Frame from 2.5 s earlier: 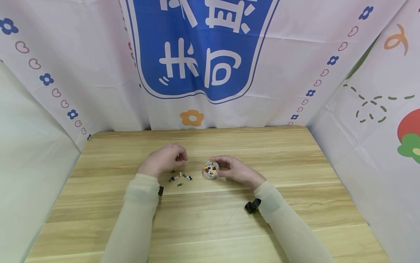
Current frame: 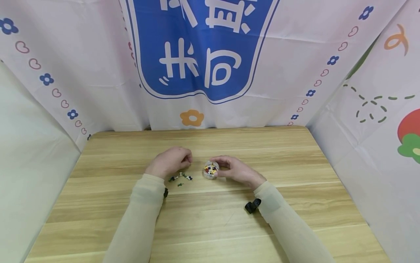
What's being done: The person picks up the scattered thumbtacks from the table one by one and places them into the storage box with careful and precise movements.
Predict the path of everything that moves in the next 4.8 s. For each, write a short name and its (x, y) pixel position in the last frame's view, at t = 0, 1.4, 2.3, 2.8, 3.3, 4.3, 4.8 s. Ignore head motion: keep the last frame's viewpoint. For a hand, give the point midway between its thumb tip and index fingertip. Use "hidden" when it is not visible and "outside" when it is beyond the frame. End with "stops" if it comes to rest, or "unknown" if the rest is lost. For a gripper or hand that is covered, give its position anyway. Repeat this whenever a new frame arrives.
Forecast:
green thumbtack: (184, 175) (184, 175) (184, 175) (186, 175) (188, 173) (192, 165) (198, 162)
left hand: (185, 163) (203, 163) (183, 168) (179, 173) (179, 172) (188, 165) (194, 163)

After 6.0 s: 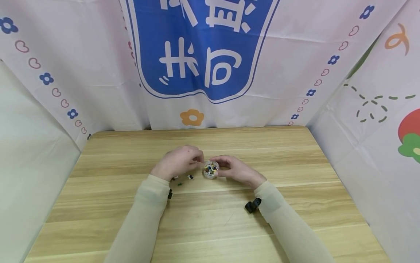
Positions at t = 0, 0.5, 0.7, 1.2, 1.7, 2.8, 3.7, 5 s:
left hand: (195, 165) (184, 170) (182, 171) (180, 172) (182, 169) (201, 165) (192, 166) (172, 174)

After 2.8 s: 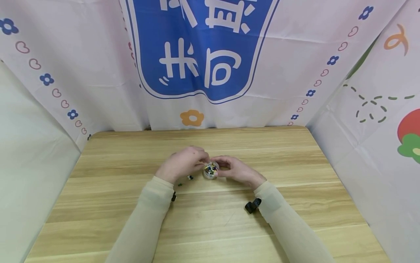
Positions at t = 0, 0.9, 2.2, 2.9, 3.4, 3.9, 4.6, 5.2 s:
white thumbtack: (176, 178) (176, 178) hidden (184, 170) (189, 167) (193, 163) hidden hidden
left hand: (201, 165) (192, 166) (172, 175) (177, 169) (183, 166) (188, 163) (195, 161) (202, 164)

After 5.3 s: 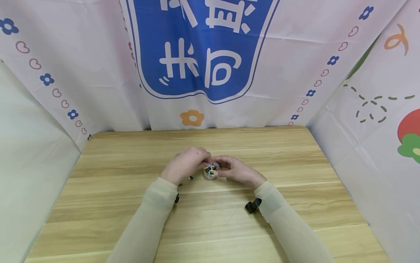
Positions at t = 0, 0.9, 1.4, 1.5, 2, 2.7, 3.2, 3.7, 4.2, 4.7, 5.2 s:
dark blue thumbtack: (192, 178) (192, 178) (192, 178) (192, 178) (194, 178) (196, 178) (197, 177) (197, 174) (206, 166) hidden hidden
left hand: (204, 164) (197, 168) (188, 173) (187, 174) (188, 176) (190, 177) (191, 176) (192, 173) (199, 165) (206, 166) (198, 168)

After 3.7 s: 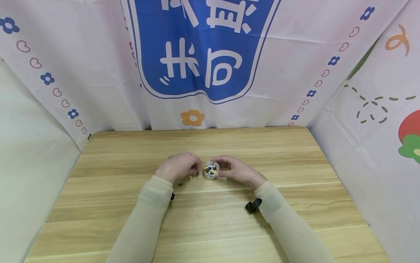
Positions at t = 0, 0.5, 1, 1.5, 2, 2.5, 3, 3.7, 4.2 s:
dark blue thumbtack: (198, 174) (206, 166) hidden hidden hidden hidden hidden hidden hidden
white thumbtack: (191, 178) (191, 178) (191, 178) (191, 178) (191, 178) (193, 176) (195, 175) (201, 165) hidden
left hand: (192, 173) (200, 165) (207, 166) (198, 168) (188, 175) (186, 177) (187, 176) (195, 166) (205, 167)

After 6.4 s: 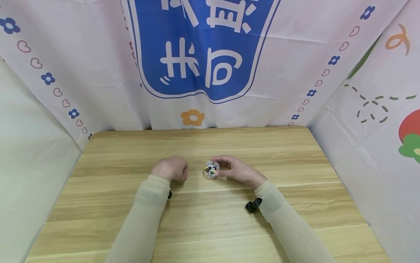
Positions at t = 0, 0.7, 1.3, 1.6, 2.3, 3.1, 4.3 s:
green thumbtack: (184, 181) (194, 170) (210, 166) hidden hidden hidden hidden
black thumbtack: (173, 178) (173, 178) (173, 178) (173, 178) (173, 178) (174, 177) (186, 169)
left hand: (176, 179) (187, 169) (203, 166) unknown

